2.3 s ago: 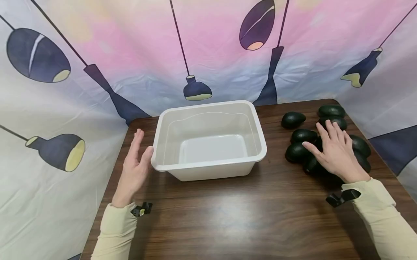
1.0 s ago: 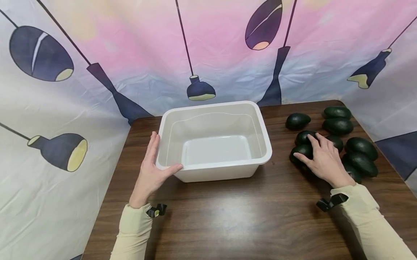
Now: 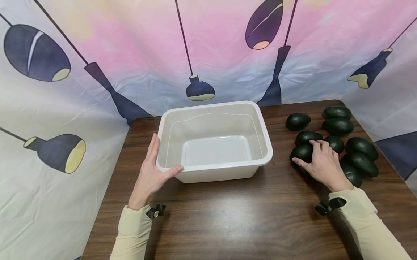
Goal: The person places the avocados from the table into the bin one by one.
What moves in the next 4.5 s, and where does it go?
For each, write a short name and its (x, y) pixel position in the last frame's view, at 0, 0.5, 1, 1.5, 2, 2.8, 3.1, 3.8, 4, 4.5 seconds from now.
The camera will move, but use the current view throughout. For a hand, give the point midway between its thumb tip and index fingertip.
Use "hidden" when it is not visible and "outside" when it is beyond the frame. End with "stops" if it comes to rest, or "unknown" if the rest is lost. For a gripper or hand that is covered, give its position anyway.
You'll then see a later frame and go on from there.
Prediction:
dark green avocado: (302, 154) (302, 154) (303, 153) (303, 147) (303, 132) (273, 125) (260, 129) (249, 137) (244, 154) (244, 154)
right hand: (298, 149) (297, 149) (298, 149) (298, 143) (298, 128) (267, 123) (254, 128) (241, 135) (242, 131) (245, 130)

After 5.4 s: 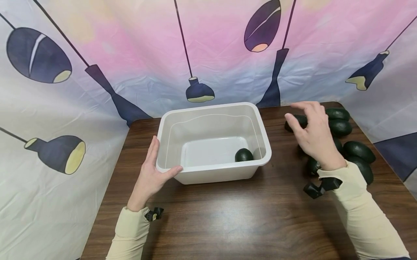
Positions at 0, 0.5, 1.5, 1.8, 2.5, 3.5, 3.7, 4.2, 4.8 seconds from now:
dark green avocado: (309, 144) (309, 144) (306, 144) (307, 143) (304, 145) (303, 146) (302, 146) (302, 142) (303, 129)
right hand: (284, 110) (300, 112) (300, 137) (301, 138) (295, 140) (295, 142) (295, 141) (294, 137) (296, 124)

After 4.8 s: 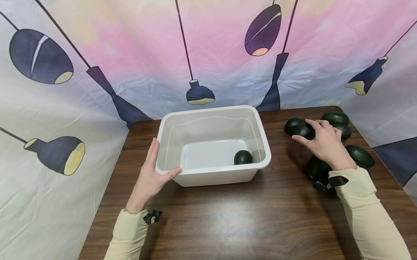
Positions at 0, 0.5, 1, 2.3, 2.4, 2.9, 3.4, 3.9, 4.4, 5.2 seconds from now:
dark green avocado: (302, 132) (300, 124) (288, 119) (251, 135) (251, 137) (247, 139) (245, 146) (227, 142) stops
right hand: (296, 128) (293, 119) (279, 116) (244, 135) (243, 135) (240, 138) (238, 141) (245, 135) (254, 130) (272, 120)

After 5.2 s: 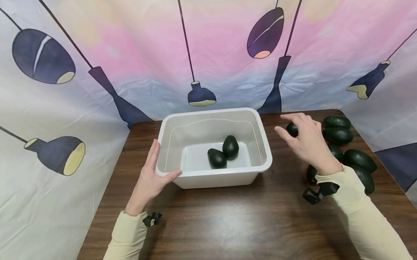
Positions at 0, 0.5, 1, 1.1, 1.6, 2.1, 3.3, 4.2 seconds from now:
dark green avocado: (293, 129) (293, 129) (293, 129) (293, 129) (287, 125) (289, 124) (288, 124) (288, 113)
right hand: (274, 123) (286, 116) (292, 114) (293, 115) (293, 115) (292, 117) (291, 124) (292, 114)

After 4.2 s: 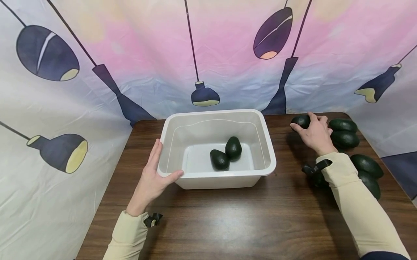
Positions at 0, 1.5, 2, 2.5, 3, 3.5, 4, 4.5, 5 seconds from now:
dark green avocado: (301, 123) (292, 108) (273, 118) (259, 131) (254, 136) (251, 138) (250, 140) (242, 169) (242, 169)
right hand: (297, 116) (286, 103) (266, 116) (251, 130) (246, 136) (242, 138) (240, 140) (246, 133) (255, 130)

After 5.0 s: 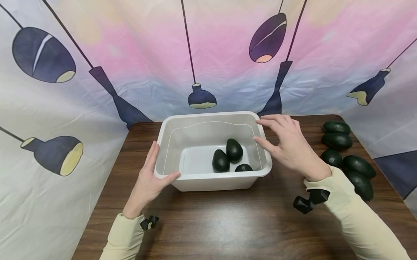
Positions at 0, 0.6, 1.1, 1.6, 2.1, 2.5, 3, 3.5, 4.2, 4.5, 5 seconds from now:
dark green avocado: (331, 159) (331, 159) (331, 159) (331, 159) (331, 159) (329, 159) (328, 159) (327, 158) (326, 156) (328, 150) (324, 140)
right hand: (251, 131) (282, 120) (315, 119) (330, 130) (330, 141) (324, 150) (318, 152) (317, 151) (317, 148) (318, 144) (314, 134)

